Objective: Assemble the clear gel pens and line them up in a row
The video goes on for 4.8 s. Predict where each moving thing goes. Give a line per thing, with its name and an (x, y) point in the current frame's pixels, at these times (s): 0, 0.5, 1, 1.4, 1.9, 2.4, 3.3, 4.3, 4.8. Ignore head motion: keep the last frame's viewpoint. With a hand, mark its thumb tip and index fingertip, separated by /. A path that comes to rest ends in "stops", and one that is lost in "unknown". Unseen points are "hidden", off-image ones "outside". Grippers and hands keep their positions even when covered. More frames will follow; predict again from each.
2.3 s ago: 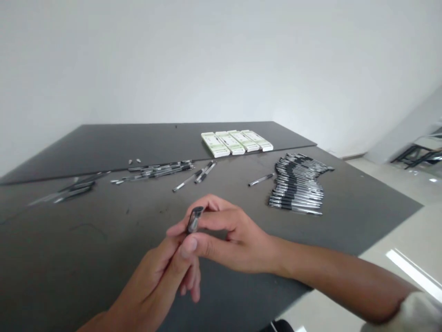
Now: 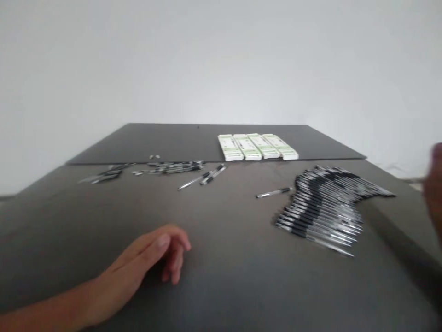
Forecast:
clear pen barrel with black grip: hidden hidden hidden (104, 171) (103, 170) (131, 173) (102, 141) (172, 192) (180, 219)
thin black ink refill: hidden hidden hidden hidden (133, 179) (133, 179) (161, 178) (192, 177) (201, 184)
left hand: (171, 232)/(185, 252) (97, 154)/(101, 159) (104, 178)/(104, 170) (102, 171)/(107, 170) (102, 171)/(107, 171) (131, 174)/(140, 163) (107, 160)/(111, 165) (153, 207)/(155, 215) (166, 224)/(165, 235)

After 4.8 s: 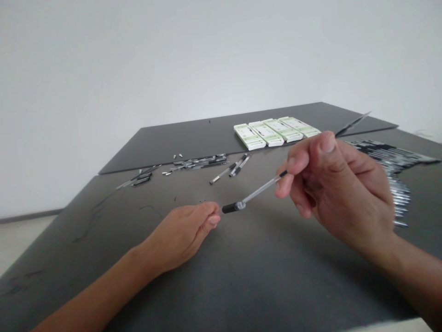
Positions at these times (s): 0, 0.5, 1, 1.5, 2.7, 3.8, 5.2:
clear pen barrel with black grip: (227, 209) (226, 210) (227, 209) (226, 203) (230, 194) (226, 198) (238, 215)
thin black ink refill: (304, 160) (305, 158) (306, 158) (232, 198) hidden hidden hidden
small silver pen tip cone: hidden hidden hidden hidden (165, 173) (232, 170) (261, 191)
left hand: (217, 215)/(215, 225) (217, 216)/(214, 228) (216, 216)/(213, 227) (216, 213)/(213, 225) (216, 215)/(221, 206) (212, 216)/(217, 220) (227, 230)/(226, 239)
right hand: (319, 134)/(291, 171) (316, 134)/(289, 172) (306, 138)/(283, 171) (273, 166)/(247, 147) (165, 174)/(167, 171) (227, 174)/(230, 173) (262, 200)/(260, 188)

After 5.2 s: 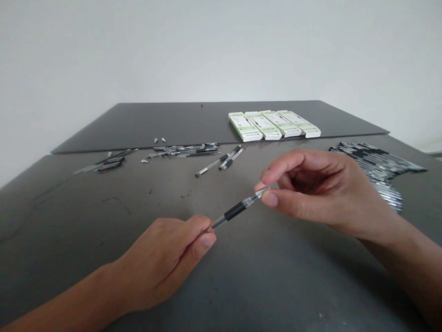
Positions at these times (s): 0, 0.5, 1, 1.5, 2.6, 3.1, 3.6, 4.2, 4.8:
clear pen barrel with black grip: (227, 217) (229, 217) (225, 218) (224, 215) (224, 210) (224, 210) (232, 207) (232, 218) (235, 218)
small silver pen tip cone: (261, 193) (255, 201) (243, 195) (243, 181) (237, 180) (239, 180) (249, 179) (252, 188) (257, 188)
left hand: (211, 236)/(209, 245) (211, 236)/(209, 243) (217, 238)/(210, 252) (223, 240)/(218, 259) (222, 237)/(221, 253) (222, 238)/(221, 254) (222, 239)/(220, 256) (226, 243)/(218, 259) (228, 244)/(219, 258)
right hand: (260, 204)/(261, 188) (252, 208)/(245, 186) (241, 197)/(231, 187) (236, 192)/(222, 183) (247, 182)/(208, 169) (252, 186)/(211, 167) (263, 172)/(219, 169) (239, 203)/(231, 192) (241, 197)/(234, 190)

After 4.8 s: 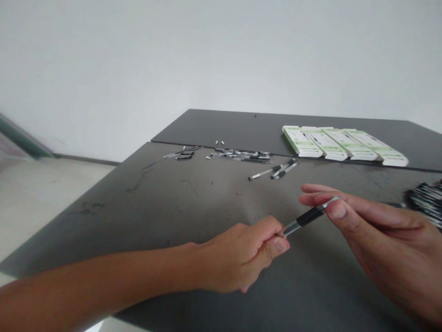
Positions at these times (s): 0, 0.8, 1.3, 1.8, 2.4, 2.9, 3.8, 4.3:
clear pen barrel with black grip: (301, 222) (313, 220) (296, 212) (290, 211) (295, 197) (288, 216) (293, 224) (306, 239)
small silver pen tip cone: (331, 201) (348, 197) hidden hidden (330, 164) (324, 200) (327, 211) hidden
clear pen cap with black clip: hidden hidden (183, 156) (186, 157) (244, 152) (361, 194) (351, 205) (350, 231)
left hand: (290, 243)/(275, 254) (297, 257)/(289, 249) (296, 244)/(291, 231) (295, 238)/(289, 235) (275, 228)/(278, 230) (275, 232)/(272, 242) (275, 239)/(284, 243) (280, 250)/(280, 258)
right hand: (316, 205)/(303, 198) (284, 175)/(275, 174) (181, 161)/(182, 156) (185, 161)/(185, 156) (236, 156)/(236, 153) (362, 208)/(356, 194) (348, 210)/(343, 202) outside/(326, 178)

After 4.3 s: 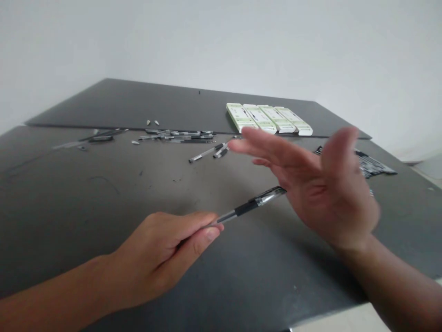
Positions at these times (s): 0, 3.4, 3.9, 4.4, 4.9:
clear pen barrel with black grip: (238, 212) (395, 167) hidden hidden hidden
right hand: (322, 129)/(239, 145) (388, 158)/(383, 159) unknown

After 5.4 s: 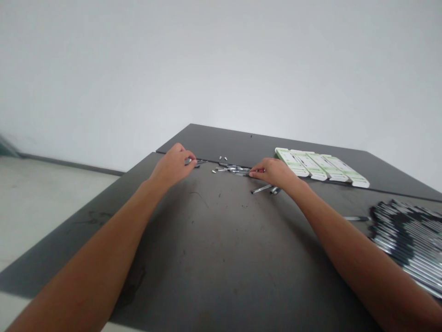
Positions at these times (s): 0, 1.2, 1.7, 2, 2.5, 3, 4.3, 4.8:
clear pen barrel with black grip: (192, 161) (195, 162) (226, 174) (219, 153) (201, 139) (214, 151) (278, 227) (282, 234)
thin black ink refill: hidden hidden hidden (253, 180) (246, 178) (248, 180) (402, 213) (398, 223)
left hand: (194, 161)/(195, 160) (200, 163)/(199, 164) (234, 176)/(233, 174) (214, 162)/(214, 162) (199, 150)/(200, 151) (212, 158)/(211, 159) (278, 233)/(268, 229) (278, 241)/(273, 235)
right hand: (251, 174)/(253, 170) (252, 172)/(254, 167) (238, 171)/(235, 171) (237, 163)/(238, 148) (249, 179)/(250, 178) (251, 180)/(250, 175) (401, 208)/(371, 217) (395, 221)/(367, 236)

